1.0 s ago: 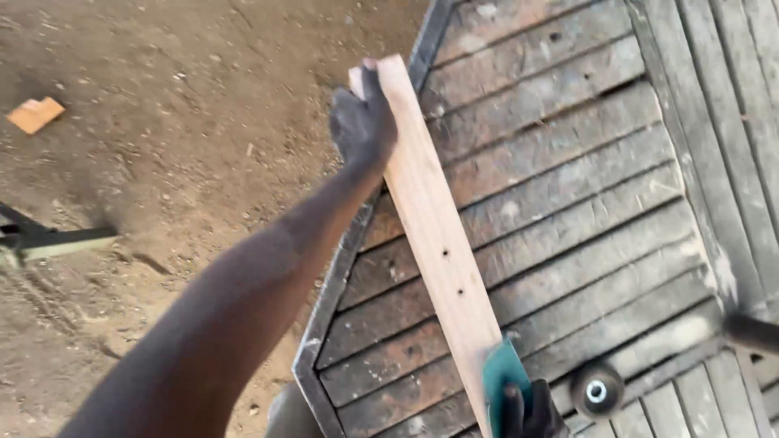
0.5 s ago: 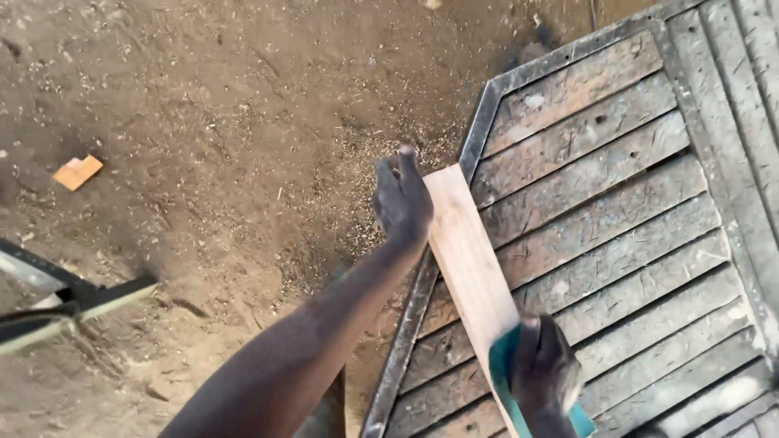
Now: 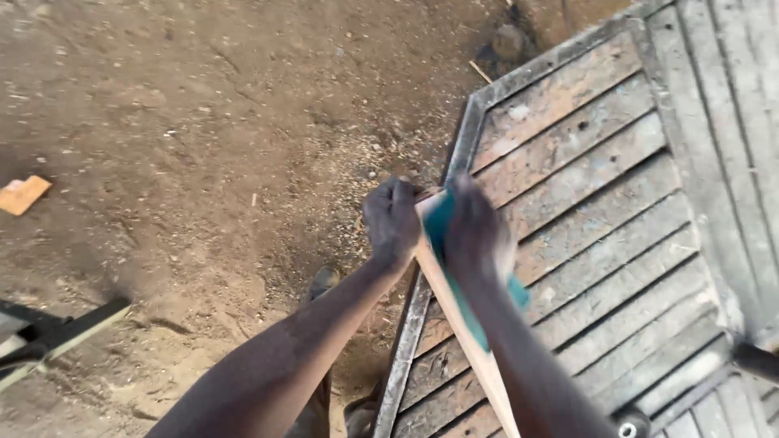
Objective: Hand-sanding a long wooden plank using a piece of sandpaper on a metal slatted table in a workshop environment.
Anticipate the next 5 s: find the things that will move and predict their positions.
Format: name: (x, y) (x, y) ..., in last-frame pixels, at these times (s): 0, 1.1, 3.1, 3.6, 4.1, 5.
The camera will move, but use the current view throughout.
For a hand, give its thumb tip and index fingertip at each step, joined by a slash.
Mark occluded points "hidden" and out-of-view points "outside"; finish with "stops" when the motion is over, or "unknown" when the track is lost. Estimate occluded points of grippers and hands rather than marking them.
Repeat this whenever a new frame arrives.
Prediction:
teal sandpaper sheet: (467, 262) outside outside outside outside outside
left hand: (405, 186)/(422, 208) (393, 155)/(395, 192) (526, 317)/(522, 288) outside outside/(622, 435) outside/(596, 426)
right hand: (476, 200)/(467, 222) (579, 412)/(558, 417) outside outside outside outside

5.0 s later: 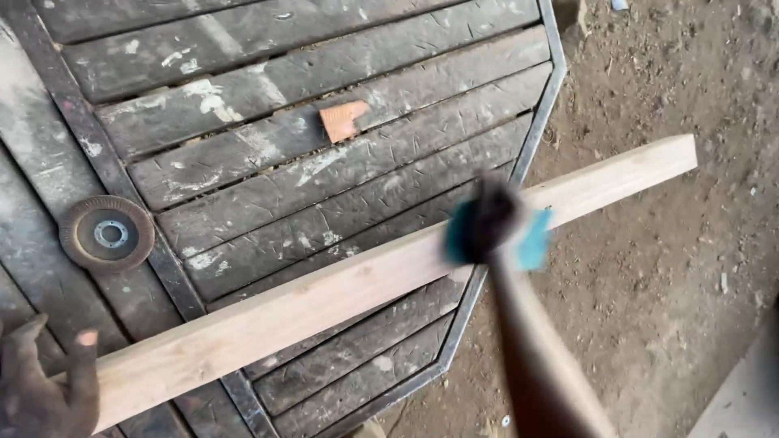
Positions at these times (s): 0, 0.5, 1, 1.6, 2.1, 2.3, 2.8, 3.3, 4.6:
teal sandpaper sheet: (497, 235) (510, 223) (490, 214) (507, 219) (424, 258) (530, 215) (520, 246) (464, 271) outside
right hand: (491, 208)/(482, 195) (513, 173)/(512, 199) (472, 181)/(473, 191) (467, 167)/(474, 184) (376, 218)/(390, 216) (534, 151)/(518, 186) (484, 178)/(486, 199) (431, 219)/(456, 223) outside

